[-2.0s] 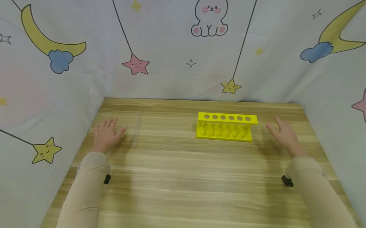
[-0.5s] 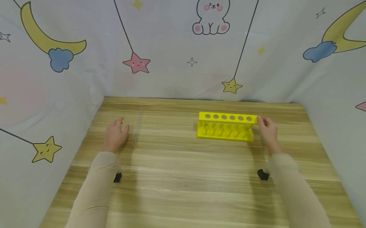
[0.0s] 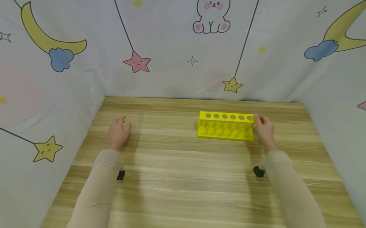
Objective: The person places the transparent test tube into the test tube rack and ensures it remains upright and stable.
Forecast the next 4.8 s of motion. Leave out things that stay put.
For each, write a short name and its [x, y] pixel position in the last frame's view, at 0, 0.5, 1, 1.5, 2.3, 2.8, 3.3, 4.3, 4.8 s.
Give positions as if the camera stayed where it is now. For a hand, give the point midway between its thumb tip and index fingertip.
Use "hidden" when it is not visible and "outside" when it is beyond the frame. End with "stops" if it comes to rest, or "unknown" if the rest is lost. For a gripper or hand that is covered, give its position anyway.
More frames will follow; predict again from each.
left hand: [126, 119] [128, 118] [130, 118] [132, 117] [135, 117] [136, 119] [137, 120] stops

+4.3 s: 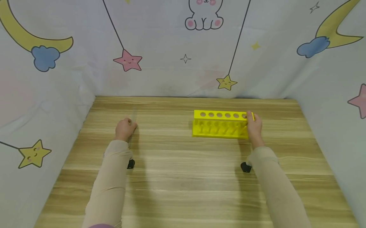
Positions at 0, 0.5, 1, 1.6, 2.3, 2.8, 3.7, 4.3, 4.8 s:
transparent test tube: [132, 127] [132, 126] [131, 125] [128, 122] [130, 115] [130, 113] [130, 111] [131, 109] [135, 106]
left hand: [131, 122] [131, 122] [129, 121] [128, 116] [129, 110] [131, 108] [130, 107] [132, 104] [136, 102]

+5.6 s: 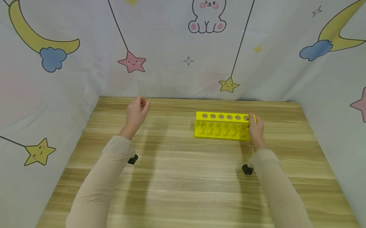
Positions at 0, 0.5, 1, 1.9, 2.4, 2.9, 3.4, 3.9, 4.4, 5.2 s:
transparent test tube: [145, 105] [149, 104] [154, 104] [163, 104] [167, 104] [172, 100] [176, 98] [179, 95] [185, 93] [195, 92]
left hand: [146, 102] [150, 102] [154, 101] [163, 102] [168, 102] [173, 100] [177, 97] [179, 94] [185, 93] [194, 93]

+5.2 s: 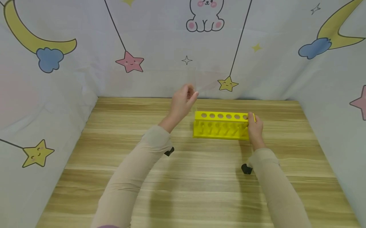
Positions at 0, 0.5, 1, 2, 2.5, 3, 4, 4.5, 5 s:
transparent test tube: [193, 92] [200, 91] [204, 91] [206, 94] [206, 96] [206, 98] [206, 103] [205, 105] [205, 107]
left hand: [193, 92] [199, 92] [203, 93] [205, 96] [205, 98] [205, 100] [205, 103] [204, 105] [204, 107]

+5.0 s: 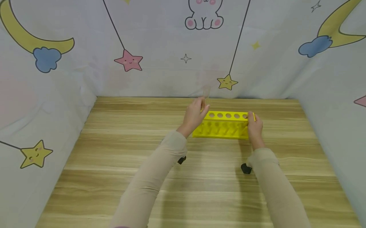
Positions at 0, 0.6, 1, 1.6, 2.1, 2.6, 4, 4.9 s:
left hand: [203, 106] [203, 108] [203, 109] [202, 110] [202, 111] [202, 111] [203, 109] [188, 113]

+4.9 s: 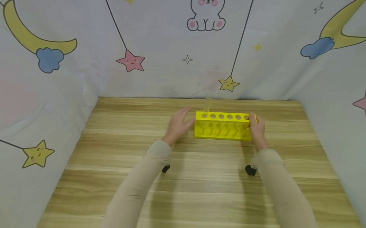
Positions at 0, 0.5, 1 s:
left hand: [189, 114] [184, 115] [176, 117]
right hand: [245, 116] [249, 115] [254, 118]

